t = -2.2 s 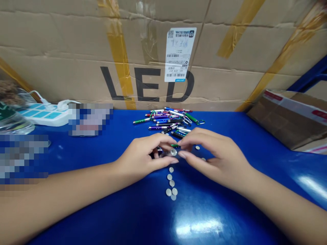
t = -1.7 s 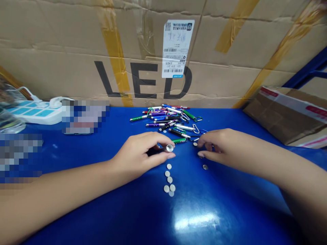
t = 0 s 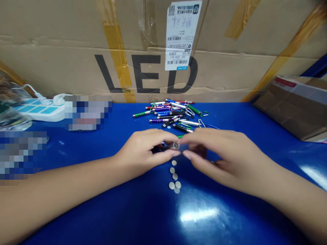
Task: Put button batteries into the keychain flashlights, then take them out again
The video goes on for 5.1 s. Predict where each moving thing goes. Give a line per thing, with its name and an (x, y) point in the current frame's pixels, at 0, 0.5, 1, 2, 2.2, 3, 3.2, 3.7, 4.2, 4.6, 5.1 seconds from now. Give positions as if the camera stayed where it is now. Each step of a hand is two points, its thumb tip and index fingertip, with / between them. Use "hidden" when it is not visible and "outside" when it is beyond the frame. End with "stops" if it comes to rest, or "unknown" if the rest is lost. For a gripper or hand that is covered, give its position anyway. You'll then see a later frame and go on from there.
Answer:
silver keychain flashlight: (173, 146) (170, 136) (171, 138) (174, 142) (174, 142) (173, 147) (173, 143) (172, 142) (171, 145) (169, 133) (155, 119)
button battery: (176, 145) (172, 135) (173, 138) (176, 142) (176, 142) hidden hidden hidden hidden hidden hidden
button battery: (178, 184) hidden hidden hidden hidden (176, 147) (176, 143) (175, 142) hidden hidden hidden
button battery: (175, 176) (175, 176) (175, 176) (175, 176) (175, 176) (175, 176) (175, 176) (180, 154) (176, 146) (168, 131) (154, 117)
left hand: (176, 149)/(179, 145) (173, 142)/(175, 136) (173, 143)/(177, 138) (176, 147)/(179, 142) (175, 147)/(179, 144) (177, 152)/(181, 148) (176, 149)/(180, 144) (175, 148)/(179, 142) (176, 149)/(180, 146) (170, 136)/(174, 129) (160, 120)/(165, 114)
right hand: (191, 152)/(182, 149) (184, 188)/(178, 198) (175, 179)/(172, 178) (179, 170)/(179, 176) (180, 168)/(181, 173) (186, 147)/(183, 149) (189, 153)/(187, 153) (187, 155)/(185, 155) (181, 149)/(177, 146) (184, 149)/(177, 141) (171, 148)/(155, 143)

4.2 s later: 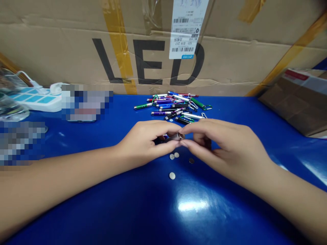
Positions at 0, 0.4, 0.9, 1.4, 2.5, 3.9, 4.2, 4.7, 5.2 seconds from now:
silver keychain flashlight: (175, 137) (172, 124) (158, 109) (169, 121) (171, 132) (173, 136) (174, 141) (175, 143) (178, 142)
flashlight end cap: hidden hidden hidden (178, 126) (182, 130) (184, 135) (183, 139) stops
button battery: (180, 137) (173, 122) (158, 105) (170, 119) hidden hidden hidden hidden hidden
left hand: (179, 141)/(183, 138) (174, 128)/(178, 121) (165, 110)/(169, 104) (173, 124)/(179, 119) (175, 135)/(185, 128) (177, 139)/(183, 139) (179, 144)/(183, 145) (181, 146)/(180, 151) (176, 143)/(179, 139)
right hand: (185, 140)/(181, 137) (188, 140)/(181, 132) (173, 140)/(157, 135) (181, 126)/(174, 127) (187, 132)/(184, 135) (183, 138)/(194, 144) (182, 136)/(193, 155) (184, 145)/(194, 149) (181, 131)/(187, 160)

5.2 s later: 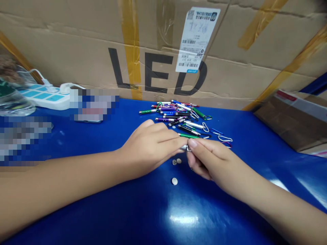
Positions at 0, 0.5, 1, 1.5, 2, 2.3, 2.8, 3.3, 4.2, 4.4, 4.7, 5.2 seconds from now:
silver keychain flashlight: (183, 148) (180, 147) (182, 149) (181, 147) (181, 147) (182, 147) (179, 145) (180, 145) (177, 142) (174, 137) (171, 147) (173, 145)
flashlight end cap: (189, 148) (189, 147) (190, 148) (188, 146) (186, 147) (187, 147) (187, 144) (185, 145) (184, 144) (181, 135) (176, 146) (179, 144)
silver carabiner clip: (225, 138) (225, 138) (225, 138) (225, 138) (225, 138) (225, 138) hidden hidden (222, 133) (215, 123) (185, 147) (184, 145)
left hand: (182, 149)/(184, 145) (185, 150)/(185, 152) (186, 152)/(186, 153) (184, 151)/(181, 152) (184, 150)/(181, 150) (185, 148)/(181, 149) (184, 148)/(184, 150) (184, 149)/(183, 147) (182, 148)/(184, 144) (180, 140)/(182, 135) (182, 149)/(178, 150) (181, 145)/(173, 153)
right hand: (187, 138)/(192, 165) (191, 149)/(195, 150) (193, 152)/(197, 158) (188, 142)/(195, 156) (189, 146)/(193, 156) (187, 142)/(198, 158) (195, 143)/(195, 148) (185, 146)/(194, 158) (228, 134)/(226, 138) (219, 133)/(217, 134) (192, 157)/(192, 156) (188, 149)/(190, 149)

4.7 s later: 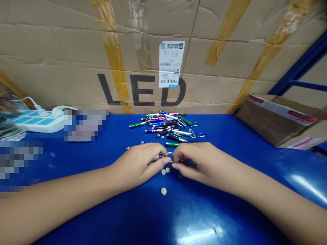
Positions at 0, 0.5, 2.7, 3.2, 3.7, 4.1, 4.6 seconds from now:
silver keychain flashlight: (158, 157) (159, 155) (154, 128) (155, 128) hidden hidden hidden
purple keychain flashlight: hidden hidden (153, 155) (153, 155) (159, 156) (166, 144) (172, 146)
silver carabiner clip: (170, 157) (169, 154) (164, 126) (162, 129) hidden hidden hidden
button battery: (182, 175) (182, 175) (182, 175) (182, 175) (182, 175) (180, 171) (177, 146)
left hand: (167, 158)/(165, 159) (166, 155)/(160, 163) (160, 129)/(158, 127) (158, 130)/(157, 127) (158, 155)/(158, 153) (169, 148)/(169, 146) (173, 153)/(176, 148)
right hand: (177, 165)/(178, 165) (174, 157)/(177, 157) unknown

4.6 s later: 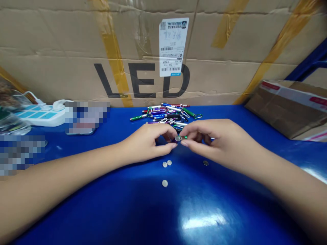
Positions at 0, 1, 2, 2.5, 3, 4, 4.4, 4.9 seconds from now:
purple keychain flashlight: (174, 139) (176, 143) (175, 143) (176, 142) (177, 137) (176, 137) (172, 134) (157, 106)
button battery: (206, 163) (205, 165) (179, 143) (179, 139) (179, 136) hidden hidden hidden
button battery: (169, 163) (169, 163) (169, 163) (169, 163) (169, 163) (177, 137) (174, 135) (156, 101)
left hand: (174, 145)/(177, 140) (174, 147)/(177, 144) (174, 148)/(177, 144) (175, 147)/(177, 142) (173, 143)/(180, 135) (172, 144)/(179, 136) (172, 139)/(177, 134) (157, 110)/(160, 102)
right hand: (185, 141)/(182, 140) (206, 162)/(206, 168) (187, 147)/(181, 146) (187, 149)/(185, 151) (187, 141)/(183, 140) (183, 141)/(179, 137) (184, 142)/(177, 136) (199, 131)/(198, 134)

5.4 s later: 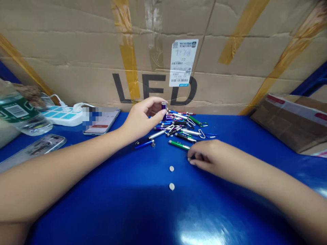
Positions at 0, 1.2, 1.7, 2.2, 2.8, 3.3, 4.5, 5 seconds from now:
purple keychain flashlight: (163, 108) (170, 128) (172, 128) (175, 139) (177, 137) (176, 142) (178, 136) (177, 133)
flashlight end cap: hidden (183, 139) (181, 156) (182, 151) (183, 138) (181, 142) (187, 137) (185, 133)
button battery: (190, 160) (178, 169) stops
left hand: (164, 113)/(167, 104) (169, 133)/(174, 128) (170, 132)/(174, 127) (172, 143)/(179, 140) (174, 140)/(182, 137) (176, 143)/(183, 142) (183, 141)/(189, 137) (180, 137)/(185, 134)
right hand: (193, 160)/(189, 162) (183, 139)/(183, 139) (185, 156)/(182, 156) (186, 151)/(184, 153) (186, 141)/(185, 143) (181, 144)/(185, 151) (190, 139)/(196, 147) (186, 136)/(189, 144)

